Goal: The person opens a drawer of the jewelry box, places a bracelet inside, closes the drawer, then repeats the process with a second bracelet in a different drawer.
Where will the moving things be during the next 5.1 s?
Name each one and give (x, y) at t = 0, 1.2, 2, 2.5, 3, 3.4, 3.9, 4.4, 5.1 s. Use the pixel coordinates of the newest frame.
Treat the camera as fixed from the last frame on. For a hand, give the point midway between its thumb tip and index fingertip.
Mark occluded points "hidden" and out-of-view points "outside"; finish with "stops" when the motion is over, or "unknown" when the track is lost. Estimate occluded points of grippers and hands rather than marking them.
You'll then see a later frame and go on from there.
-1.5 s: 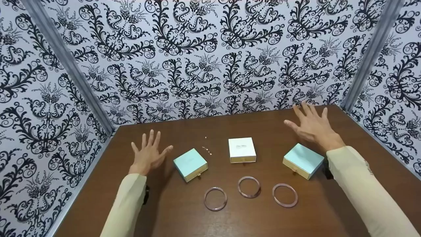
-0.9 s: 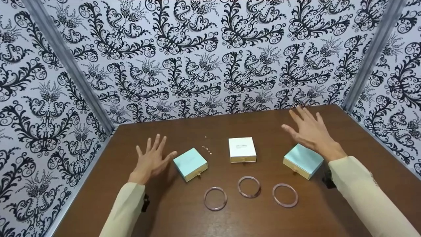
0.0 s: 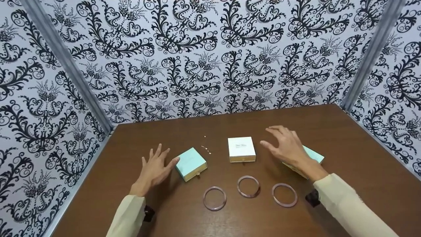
left hand: (175, 155) (177, 158) (183, 162) stops
right hand: (265, 137) (228, 157) (214, 168) (208, 170) (204, 172) (200, 174) stops

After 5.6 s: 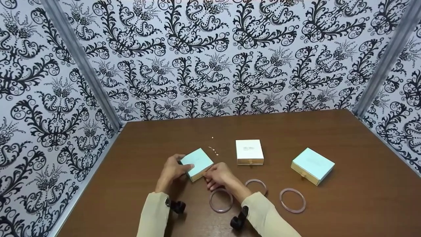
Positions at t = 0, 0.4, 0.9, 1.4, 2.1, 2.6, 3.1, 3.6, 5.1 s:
gold drawer of mint jewelry box: (201, 172) (202, 173) (202, 174) (202, 174) (203, 175) (204, 176) (205, 177) stops
right hand: (205, 178) (206, 179) (208, 180) (208, 181) (210, 184) (211, 185) (213, 187) (215, 189) (217, 193)

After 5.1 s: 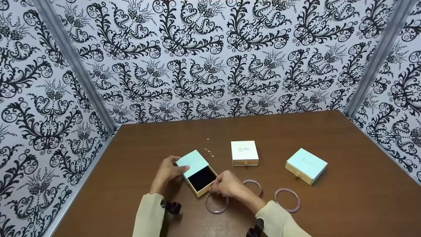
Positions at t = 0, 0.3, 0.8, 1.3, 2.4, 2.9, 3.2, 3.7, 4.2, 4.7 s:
translucent purple bangle bracelet: (217, 202) (217, 202) (217, 202) (217, 202) (218, 201) (219, 199) (220, 196) (217, 192) (213, 188) (208, 184)
right hand: (212, 194) (213, 193) (214, 194) (220, 194) (225, 195) (227, 194) (227, 191) (226, 187) (221, 184) (219, 181)

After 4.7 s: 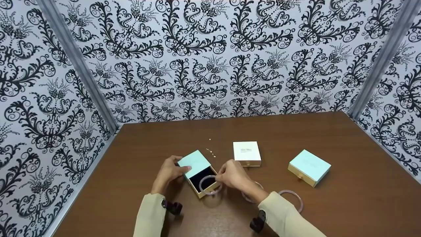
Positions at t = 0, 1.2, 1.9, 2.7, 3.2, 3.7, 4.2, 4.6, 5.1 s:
translucent purple bangle bracelet: (210, 185) (204, 180) (203, 178) stops
right hand: (220, 182) (215, 178) (214, 174) (214, 173) (211, 175) (213, 177) (216, 186) (217, 190) (214, 193)

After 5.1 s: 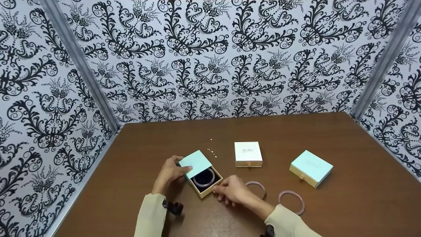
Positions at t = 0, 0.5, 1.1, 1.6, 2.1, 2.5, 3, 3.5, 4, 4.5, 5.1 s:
right hand: (215, 194) (214, 194) (214, 195) (212, 194) (212, 192) (211, 191) (210, 191) (209, 189) stops

